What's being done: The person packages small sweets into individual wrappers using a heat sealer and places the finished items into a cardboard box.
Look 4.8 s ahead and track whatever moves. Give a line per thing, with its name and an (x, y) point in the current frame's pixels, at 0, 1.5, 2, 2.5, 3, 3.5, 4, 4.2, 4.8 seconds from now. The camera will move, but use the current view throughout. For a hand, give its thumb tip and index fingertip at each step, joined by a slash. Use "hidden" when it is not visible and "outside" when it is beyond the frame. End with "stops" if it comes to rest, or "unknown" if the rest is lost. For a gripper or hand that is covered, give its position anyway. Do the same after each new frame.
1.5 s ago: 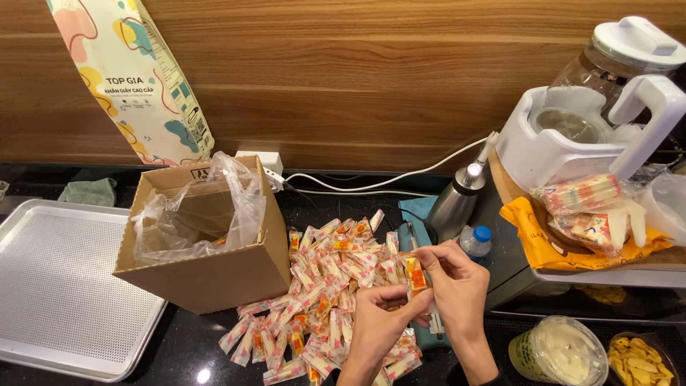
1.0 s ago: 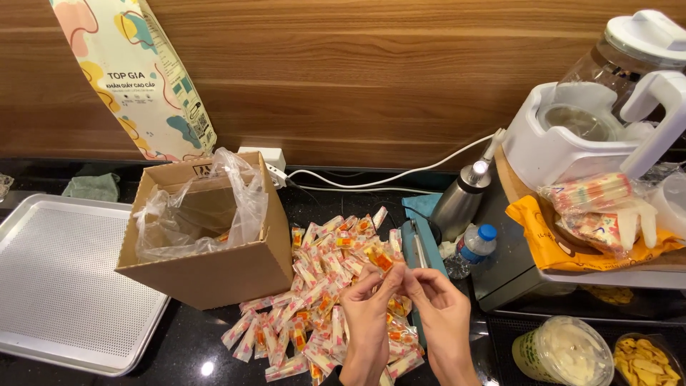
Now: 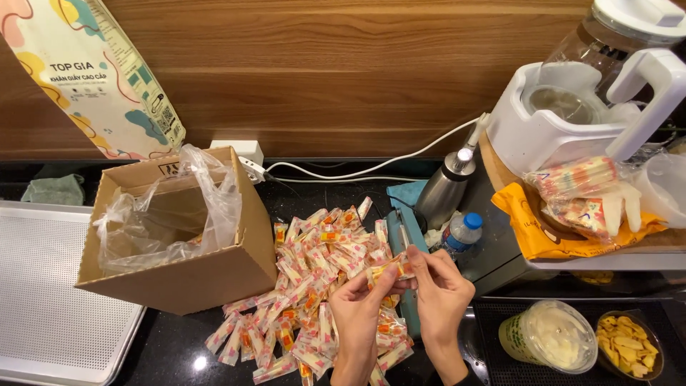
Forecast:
wrapped sweet with orange sachet: (390, 270) (412, 290) (411, 286) (400, 268) stops
left hand: (395, 267)/(398, 262) (413, 276)/(419, 270) (421, 283)/(401, 241) (398, 267)/(377, 235) (411, 268)/(387, 231) (412, 264)/(388, 232) (410, 265)/(391, 234) (410, 260)/(395, 237) (409, 266)/(401, 240)
right hand: (410, 251)/(405, 257) (418, 271)/(415, 267) (412, 273)/(410, 272) (421, 285)/(435, 255) (426, 304)/(427, 276) stops

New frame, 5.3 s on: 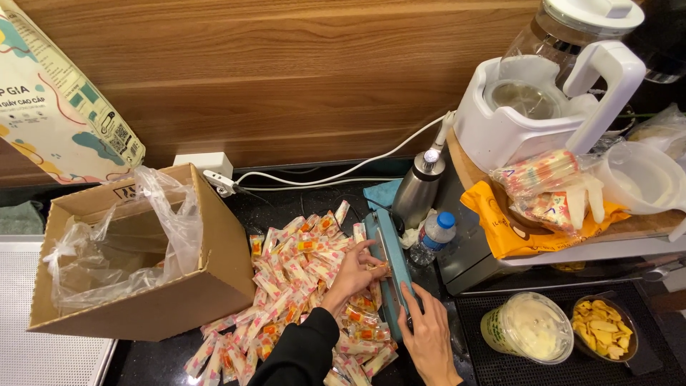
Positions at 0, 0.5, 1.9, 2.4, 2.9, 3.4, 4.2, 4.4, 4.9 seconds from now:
wrapped sweet with orange sachet: (379, 270) (379, 269) (362, 252) (367, 253) (361, 265) (291, 286) hidden hidden hidden
left hand: (386, 268)/(377, 241) (386, 267)/(377, 243) (364, 266)/(356, 241) (374, 269)/(361, 236) (364, 286)/(352, 260) (290, 307)/(273, 287) (115, 245)/(105, 226) (216, 307)/(208, 290) (286, 321)/(287, 311)
right hand: (403, 312)/(401, 283) (401, 310)/(400, 285) (394, 276)/(395, 245) (397, 266)/(392, 237) (383, 264)/(388, 253) (319, 273)/(320, 261) (330, 310)/(322, 306) (303, 306)/(309, 298) (299, 300)/(301, 296)

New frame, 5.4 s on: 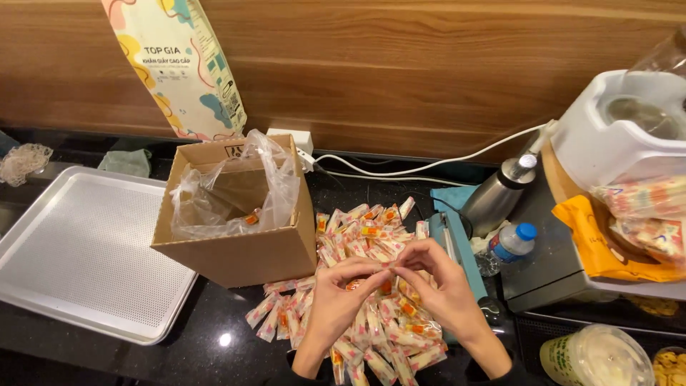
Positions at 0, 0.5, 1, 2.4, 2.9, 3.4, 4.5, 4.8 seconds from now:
wrapped sweet with orange sachet: (387, 279) (438, 276) (444, 292) (440, 285) (437, 266) stops
left hand: (389, 273)/(393, 270) (449, 283)/(451, 274) (458, 293)/(457, 291) (446, 280)/(453, 283) (446, 266)/(431, 238) stops
right hand: (396, 268)/(398, 263) (446, 266)/(444, 268) (443, 275)/(440, 280) (444, 271)/(442, 275) (461, 281)/(472, 261) (464, 302)/(469, 273) stops

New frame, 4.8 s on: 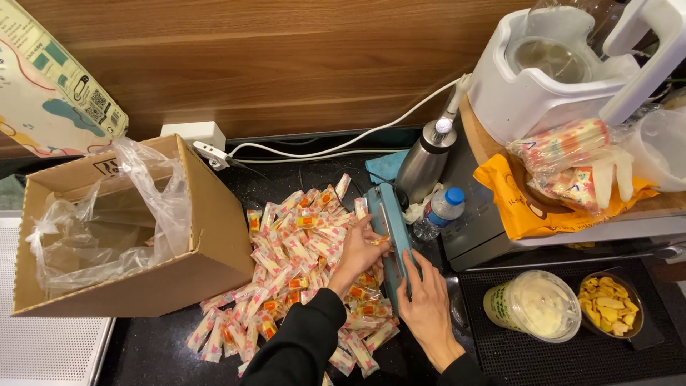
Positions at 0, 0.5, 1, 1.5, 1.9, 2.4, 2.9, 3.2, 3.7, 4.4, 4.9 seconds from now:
wrapped sweet with orange sachet: (379, 242) (378, 242) (377, 242) (367, 231) (363, 230) (359, 244) (72, 208) hidden hidden hidden hidden
left hand: (389, 244)/(373, 214) (387, 244)/(372, 214) (389, 243)/(372, 216) (369, 233)/(348, 198) (367, 238)/(336, 181) (360, 265)/(325, 201) (96, 207)/(4, 186) (136, 223)/(116, 208) (276, 269)/(282, 263) (314, 291)/(320, 285) (361, 324)/(363, 312)
right hand: (404, 281)/(404, 251) (404, 280)/(403, 252) (404, 279)/(403, 251) (400, 244)/(399, 217) (396, 240)/(385, 214) (392, 243)/(391, 233) (417, 252)/(413, 241) (425, 292)/(421, 273) (422, 301)/(421, 282) (429, 294)/(424, 278) (430, 288)/(424, 271)

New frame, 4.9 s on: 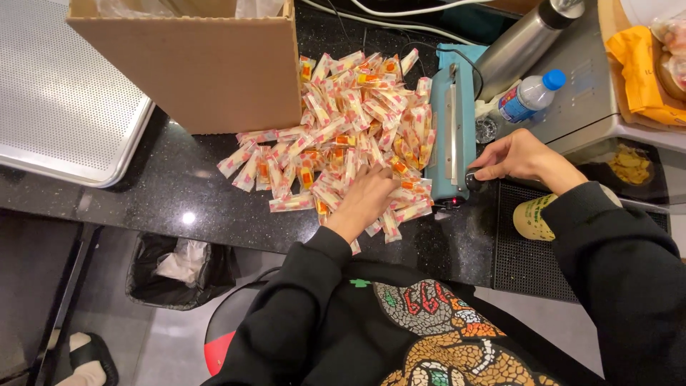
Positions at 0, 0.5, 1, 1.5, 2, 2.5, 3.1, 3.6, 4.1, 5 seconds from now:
wrapped sweet with orange sachet: hidden hidden (426, 158) (479, 107) (480, 93) (510, 89) (503, 99) (495, 97) (475, 100) (450, 112)
left hand: (391, 199)/(397, 189) (401, 191)/(389, 200) (423, 176)/(416, 150) (466, 133)/(465, 100) (482, 119)/(461, 88) (519, 95)/(514, 82) (490, 116)/(499, 109) (489, 118)/(491, 103) (467, 112)/(454, 80) (455, 115)/(435, 77)
right hand: (476, 178)/(474, 163) (492, 163)/(488, 159) (499, 146)/(498, 143) (484, 111)/(484, 95) (492, 99)/(489, 88) (506, 82)/(509, 76) (505, 90)/(500, 85) (498, 95)/(496, 90) (487, 104)/(485, 99) (464, 160)/(477, 127)

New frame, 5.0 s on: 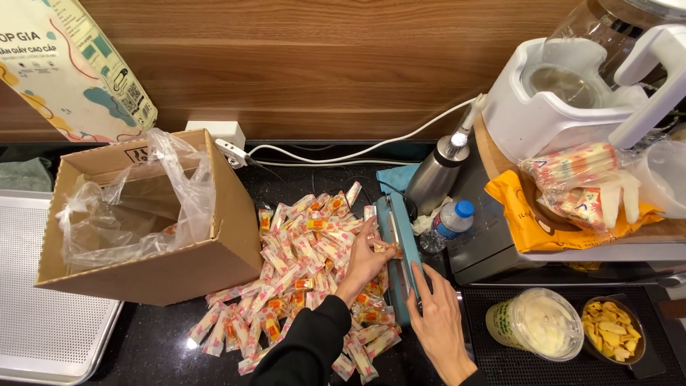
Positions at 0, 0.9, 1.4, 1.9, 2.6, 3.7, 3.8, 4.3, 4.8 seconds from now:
wrapped sweet with orange sachet: (388, 250) (387, 247) (386, 249) (387, 249) (398, 238) (92, 257) hidden hidden hidden
left hand: (395, 249)/(372, 215) (399, 247)/(379, 219) (388, 244)/(379, 220) (381, 247)/(372, 219) (386, 242)/(367, 196) (180, 373)/(158, 344) outside/(177, 362) (300, 351)/(278, 349) (288, 361)/(273, 364)
right hand: (412, 293)/(413, 262) (403, 305)/(407, 267) (412, 291)/(410, 266) (423, 277)/(412, 259) (429, 246)/(423, 222) (129, 180)/(118, 161) (162, 187)/(156, 183) (481, 250)/(474, 246) (590, 366)/(572, 353)

